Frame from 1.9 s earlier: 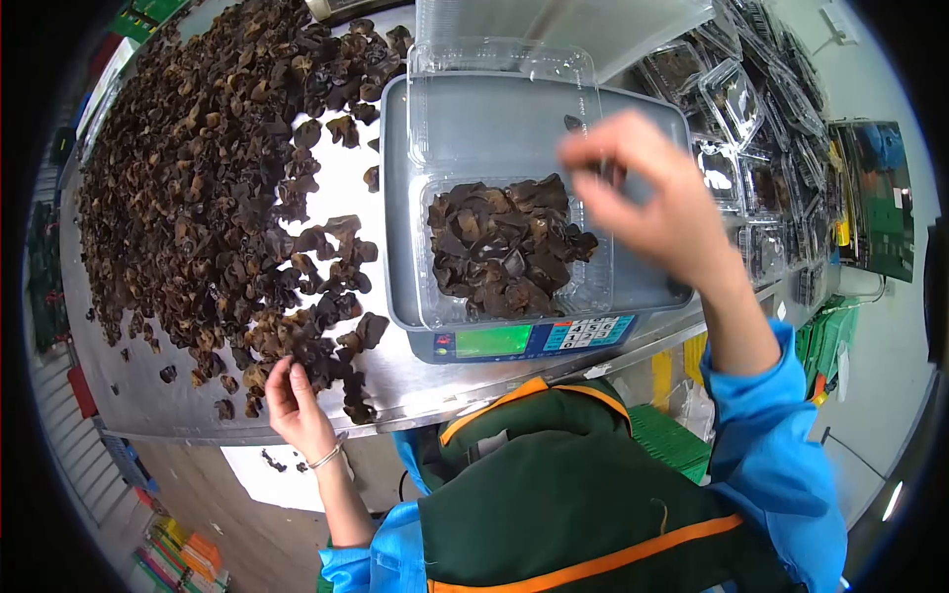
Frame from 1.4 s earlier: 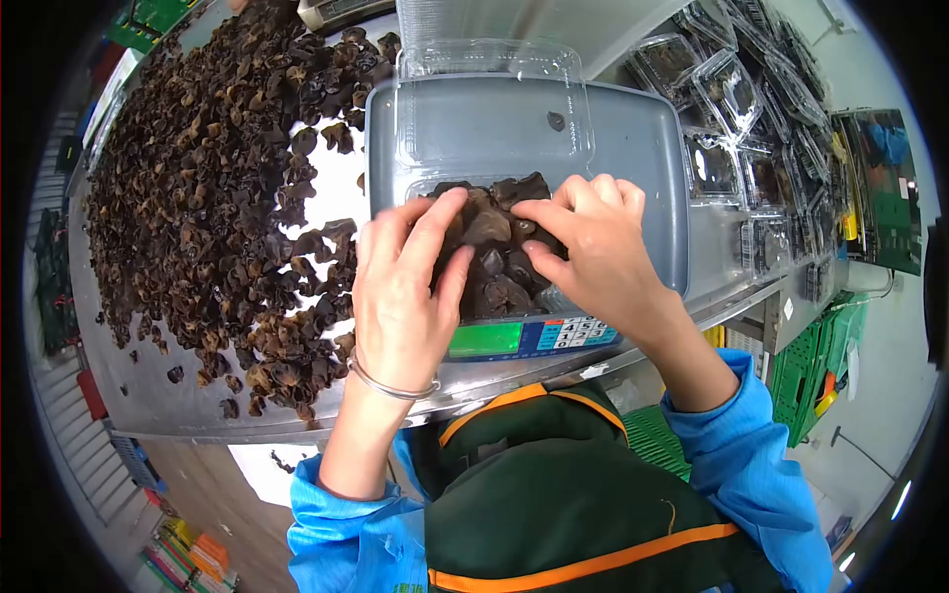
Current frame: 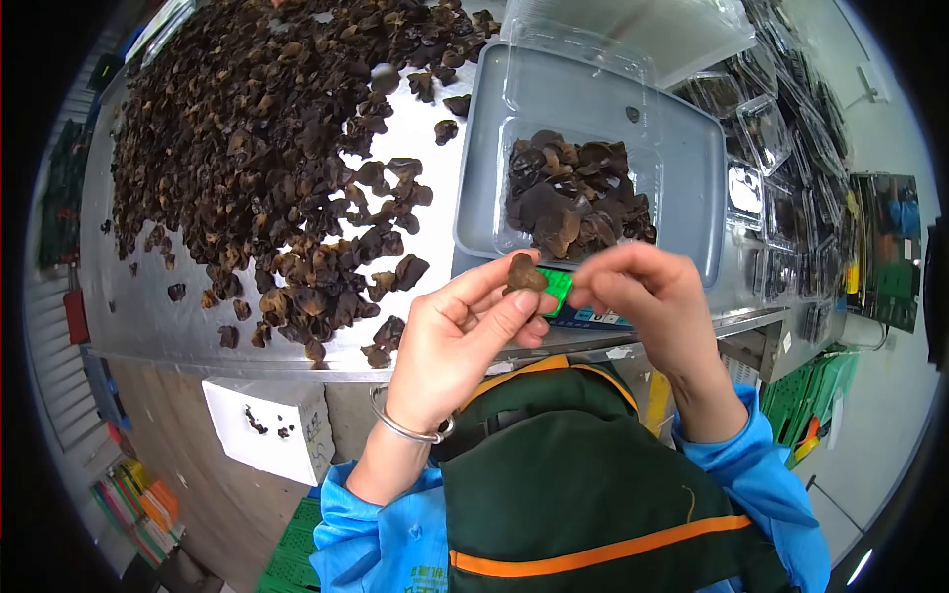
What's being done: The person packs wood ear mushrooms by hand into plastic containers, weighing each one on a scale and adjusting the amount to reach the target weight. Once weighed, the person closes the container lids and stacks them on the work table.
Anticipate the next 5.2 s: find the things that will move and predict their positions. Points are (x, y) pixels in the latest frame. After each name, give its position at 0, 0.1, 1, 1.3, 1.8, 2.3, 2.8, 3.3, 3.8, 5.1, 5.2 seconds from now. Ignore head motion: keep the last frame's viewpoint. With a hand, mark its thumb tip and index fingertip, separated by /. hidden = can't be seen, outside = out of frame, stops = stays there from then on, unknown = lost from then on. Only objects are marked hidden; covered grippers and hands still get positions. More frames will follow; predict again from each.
clear plastic clamshell container: (575, 163) (575, 163) (575, 163) (575, 163) (573, 170) (561, 205) (564, 200) (786, 195) (764, 131) stops
dark wood ear mushroom piece: (387, 338) (387, 338) (387, 338) (393, 346) (536, 184) hidden hidden hidden hidden hidden hidden
left hand: (528, 296)/(527, 255) (526, 289)/(528, 246) (430, 233)/(412, 217) (383, 339)/(376, 331) (525, 164)/(509, 141) (484, 238)/(485, 229) (540, 241)/(541, 241) (750, 58)/(791, 44) outside (336, 304)/(268, 271) (331, 276)/(264, 248)
right hand: (587, 286)/(576, 283) (598, 350)/(594, 353) (721, 175)/(711, 157) (717, 219)/(707, 207) (655, 98)/(664, 96) (658, 262)/(650, 255) (684, 259)/(681, 236) (843, 222)/(832, 212) (811, 177)/(798, 159) (299, 166)/(321, 124) (294, 199)/(334, 175)

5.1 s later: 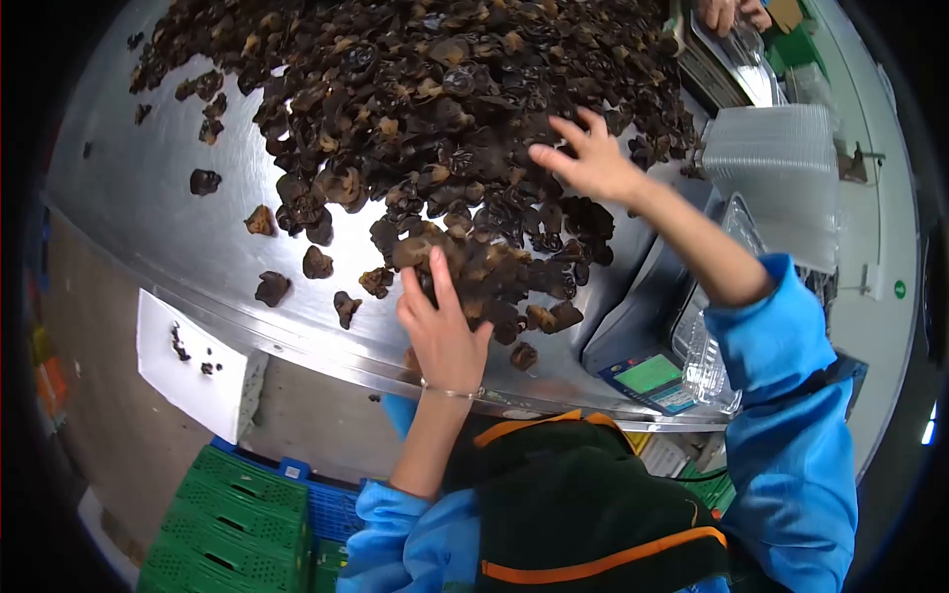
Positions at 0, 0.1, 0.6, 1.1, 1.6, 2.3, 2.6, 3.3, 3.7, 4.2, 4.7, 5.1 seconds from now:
handful of wood ear mushrooms: (497, 245) (509, 248) (776, 310) (757, 359) (753, 342) (755, 353) stops
small bunch of wood ear mushrooms: hidden hidden hidden hidden hidden hidden (586, 342) (739, 356) hidden hidden hidden hidden
few brown wood ear mushroom pieces: hidden hidden hidden hidden (788, 297) (788, 297) (755, 259) (782, 271) hidden hidden hidden hidden
left hand: (487, 325)/(434, 253) (507, 295)/(449, 223) (769, 361)/(792, 266) (724, 385)/(771, 345) (719, 381)/(756, 356) (528, 359)/(521, 346) (591, 357)/(598, 328) (729, 364)/(747, 342) (700, 343)/(716, 321) (504, 372)/(502, 367) (746, 368)/(757, 355) (553, 306)/(568, 269)
right hand: (535, 155)/(555, 119) (507, 185)/(530, 177) (808, 269)/(771, 270) (781, 361)/(758, 340) (744, 378)/(757, 352) (804, 312)/(799, 295) (765, 247)/(779, 232) (773, 275)/(771, 258) (775, 389)/(780, 361) (794, 382)/(791, 367) (729, 379)/(732, 376) (729, 370)/(733, 363)

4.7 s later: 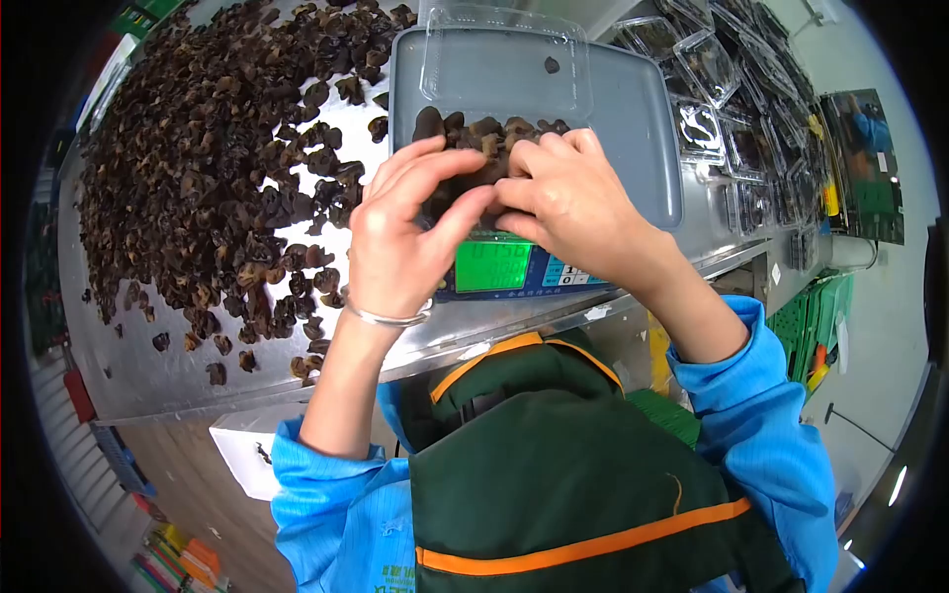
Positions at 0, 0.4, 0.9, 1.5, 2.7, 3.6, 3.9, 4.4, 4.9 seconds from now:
clear plastic clamshell container: (500, 136) (500, 136) (500, 136) (500, 136) (500, 136) (501, 117) (541, 148) (544, 157) (542, 163)
handful of wood ear mushrooms: (492, 156) (492, 156) (492, 156) (492, 156) (492, 156) (492, 156) (492, 156) (547, 147) (545, 155)
left hand: (470, 191)/(463, 162) (354, 269)/(335, 235) (283, 263)/(281, 254) (475, 145)/(491, 123) (424, 468)/(419, 457) (407, 168)/(394, 128) (420, 199)/(467, 161) (449, 194)/(441, 167) (469, 214)/(445, 187)
right hand: (513, 215)/(514, 209) (529, 200)/(520, 189) (528, 162)/(528, 158) (552, 156)/(563, 144) (604, 378)/(598, 361) (579, 12)/(576, 29) (628, 139)/(631, 102) (633, 205)/(633, 152) (626, 214)/(624, 209)

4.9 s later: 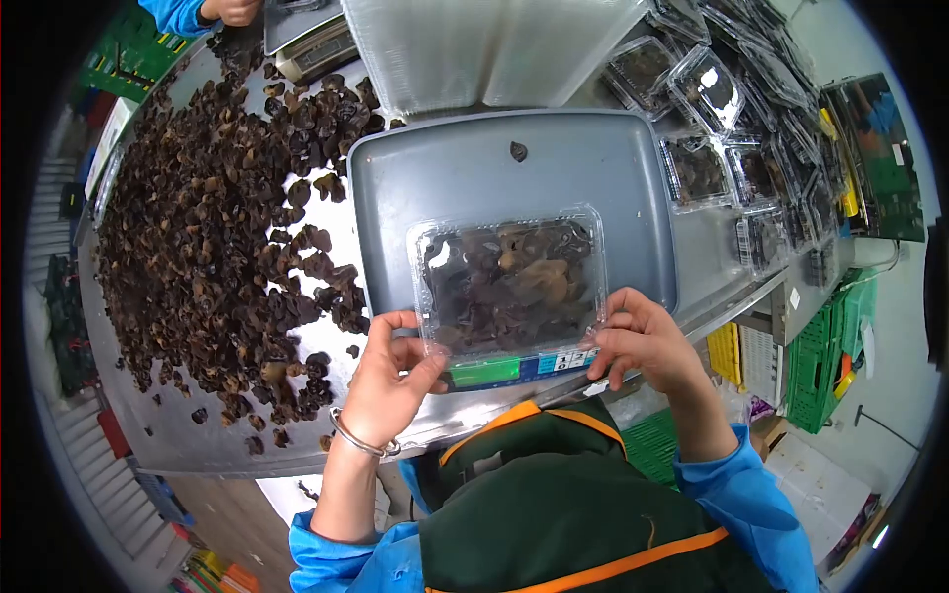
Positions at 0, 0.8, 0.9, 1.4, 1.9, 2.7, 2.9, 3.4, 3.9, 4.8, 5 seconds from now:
clear plastic clamshell container: (512, 288) (786, 148) (810, 98) hidden hidden hidden hidden hidden hidden hidden hidden
clear plastic clamshell container: hidden hidden hidden outside (507, 235) (497, 224) stops
handful of wood ear mushrooms: (512, 285) (797, 147) (819, 97) hidden hidden hidden hidden hidden hidden hidden hidden
handful of wood ear mushrooms: hidden hidden hidden hidden hidden (249, 341) (255, 347) (171, 363) (512, 301) (463, 332) (463, 332)
left hand: (441, 357)/(420, 324) outside outside (585, 2)/outside (336, 413)/(275, 409) (277, 421)/(235, 403) (280, 390)/(225, 367) (193, 397)/(154, 315) (476, 343)/(502, 254) (352, 410)/(350, 376) (344, 418)/(354, 409)
right hand: (602, 333)/(604, 319) (813, 166)/(793, 154) (835, 123)/(819, 113) (737, 194)/(697, 126) (570, 262)/(558, 231) (232, 262)/(222, 236) (234, 306)/(258, 272) (142, 315)/(172, 324) (555, 228)/(528, 246) (559, 388)/(567, 366) (507, 434)/(501, 406)

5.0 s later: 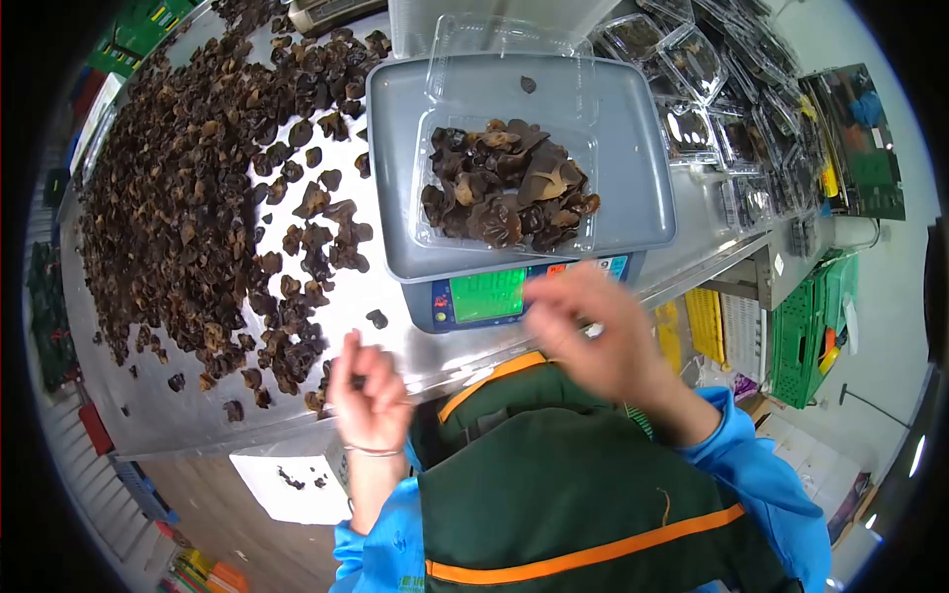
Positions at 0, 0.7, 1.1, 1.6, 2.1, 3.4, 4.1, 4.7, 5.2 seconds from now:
clear plastic clamshell container: (509, 151) (497, 150) (474, 173) (474, 173) (474, 173) (474, 173) (618, 157) (808, 110) hidden
handful of wood ear mushrooms: (507, 185) (507, 185) (507, 185) (452, 192) (484, 180) (475, 203) (712, 134) (825, 110) hidden
left hand: (341, 342)/(353, 330) (432, 314)/(408, 269) (417, 207)/(412, 186) (421, 190)/(419, 166) (458, 170)/(454, 144) (317, 242)/(327, 242) (648, 216)/(631, 188) outside (655, 146)/(663, 106)
right hand: (536, 324)/(530, 290) (574, 180)/(587, 139) (597, 115)/(593, 95) (478, 181)/(470, 163) (500, 170)/(494, 146) (582, 111)/(587, 85) (747, 200)/(725, 157) (831, 138)/(815, 134) (728, 134)/(718, 85)

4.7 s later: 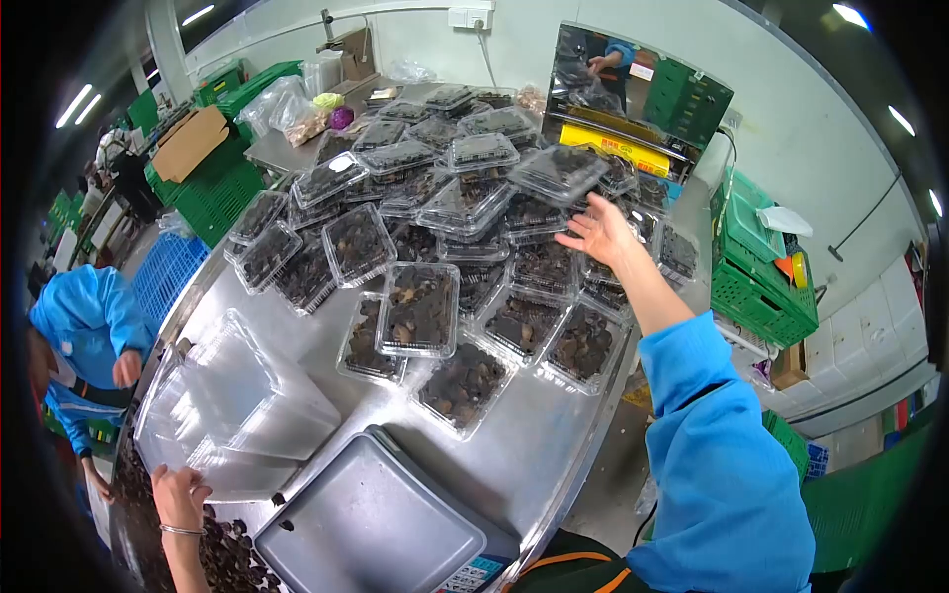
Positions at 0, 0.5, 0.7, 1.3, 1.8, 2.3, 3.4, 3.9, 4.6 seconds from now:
clear plastic clamshell container: hidden (313, 484) (344, 542) (332, 550) stops
handful of wood ear mushrooms: hidden hidden hidden outside outside outside (342, 578) stops
left hand: (204, 497)/(191, 481) outside/(336, 574) outside outside outside outside outside outside outside
right hand: (589, 197)/(578, 204) (379, 557)/(352, 511) (373, 573)/(355, 535) outside outside outside (387, 585)/(374, 570) outside (303, 501)/(313, 479)

